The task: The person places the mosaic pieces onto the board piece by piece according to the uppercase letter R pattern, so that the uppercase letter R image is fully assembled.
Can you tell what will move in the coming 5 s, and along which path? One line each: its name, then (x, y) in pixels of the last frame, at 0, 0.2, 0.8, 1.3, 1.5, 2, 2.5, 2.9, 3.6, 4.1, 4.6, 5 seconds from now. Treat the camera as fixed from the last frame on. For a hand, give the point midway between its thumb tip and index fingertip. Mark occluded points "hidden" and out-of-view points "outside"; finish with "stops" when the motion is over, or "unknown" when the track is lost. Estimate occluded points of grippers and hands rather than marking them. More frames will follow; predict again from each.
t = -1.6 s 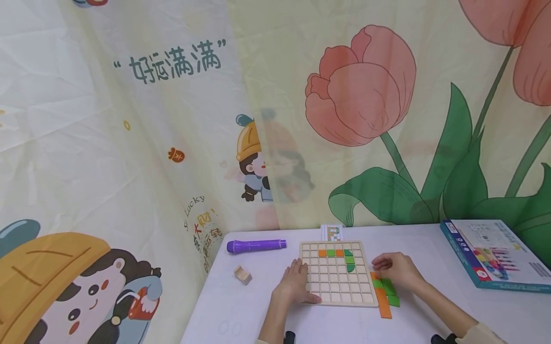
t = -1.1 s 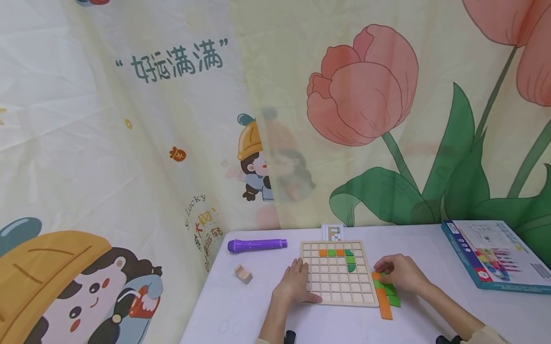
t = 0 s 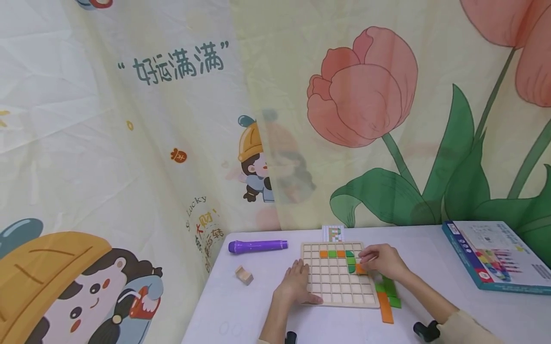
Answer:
orange square tile: (361, 269) (355, 268) (345, 267) stops
light green square tile: hidden hidden hidden hidden hidden hidden (387, 275) (387, 275) (386, 275) (380, 272) (364, 269) (352, 266)
right hand: (359, 263) (355, 263) (345, 262) (344, 264) (344, 265) (357, 261) (375, 262) (383, 270) (386, 275) (380, 269) (364, 263) (352, 261)

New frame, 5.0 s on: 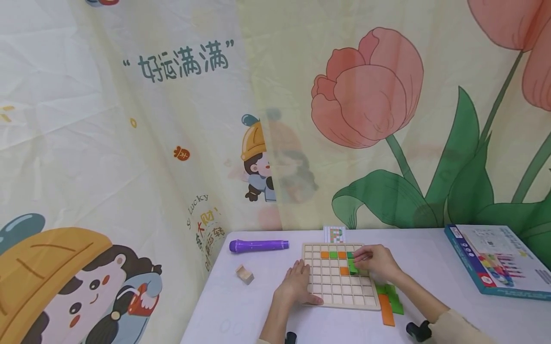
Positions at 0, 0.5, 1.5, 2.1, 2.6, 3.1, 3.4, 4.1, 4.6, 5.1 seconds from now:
light green square tile: (353, 268) (342, 266) (334, 270) stops
right hand: (353, 262) (342, 261) (334, 266) (345, 265) (364, 263) (380, 266) (386, 267) (386, 271) (385, 273) (381, 270)

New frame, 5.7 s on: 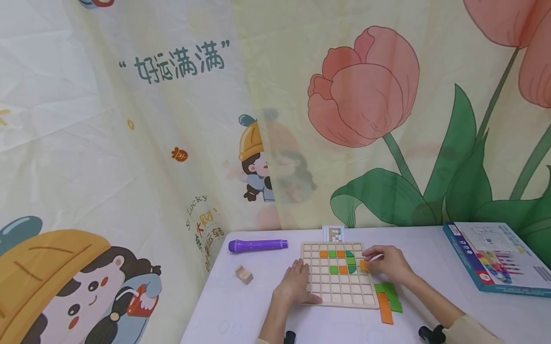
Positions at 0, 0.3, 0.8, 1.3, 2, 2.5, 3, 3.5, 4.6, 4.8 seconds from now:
orange square tile: (364, 265) (353, 263) (338, 265) (330, 265) (323, 269) stops
right hand: (364, 262) (352, 258) (337, 260) (329, 262) (324, 265) (325, 268) (342, 260) (364, 267) (387, 285) (388, 284)

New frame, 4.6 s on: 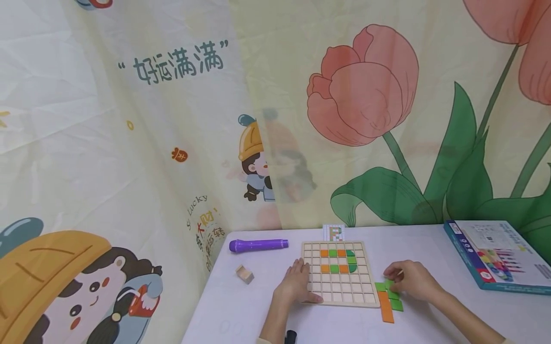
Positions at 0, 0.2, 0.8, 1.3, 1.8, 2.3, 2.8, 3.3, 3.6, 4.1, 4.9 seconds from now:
light green square tile: (389, 284) (389, 284) (380, 273) (368, 268) (354, 262) (345, 259) (335, 259) (327, 260) stops
right hand: (387, 284) (388, 283) (380, 270) (367, 264) (357, 259) (345, 254) (335, 253) (327, 256) (325, 256) (324, 260) (338, 254)

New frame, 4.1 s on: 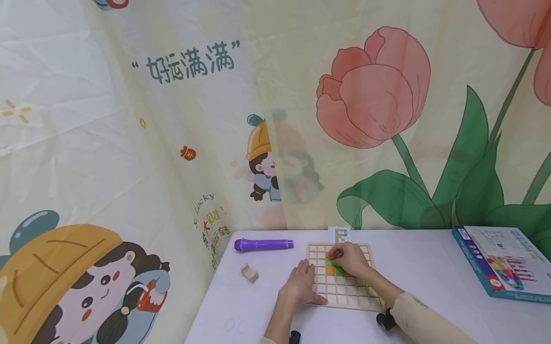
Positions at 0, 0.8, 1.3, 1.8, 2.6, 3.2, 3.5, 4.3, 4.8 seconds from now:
light green square tile: (386, 290) (386, 290) (386, 290) (386, 290) (386, 291) (387, 289) (385, 283) (359, 276) (345, 276)
right hand: (330, 261) (344, 256) (362, 253) (377, 264) (382, 292) (385, 287) (384, 281) (360, 272) (345, 271)

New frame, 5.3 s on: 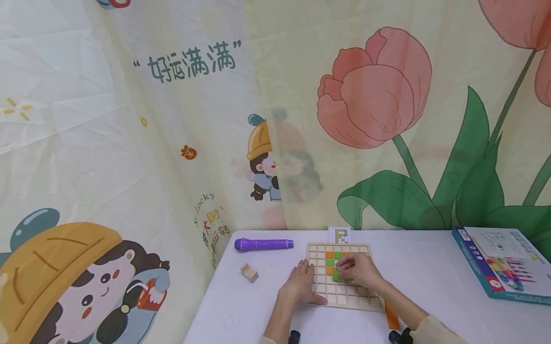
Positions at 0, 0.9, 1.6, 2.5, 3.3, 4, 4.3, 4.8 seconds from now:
orange square tile: (389, 301) (389, 301) (389, 301) (389, 301) (393, 303) (382, 285) (372, 278) (353, 274)
right hand: (337, 271) (330, 275) (341, 274) (373, 283) (388, 301) (379, 284) (370, 273) (355, 266)

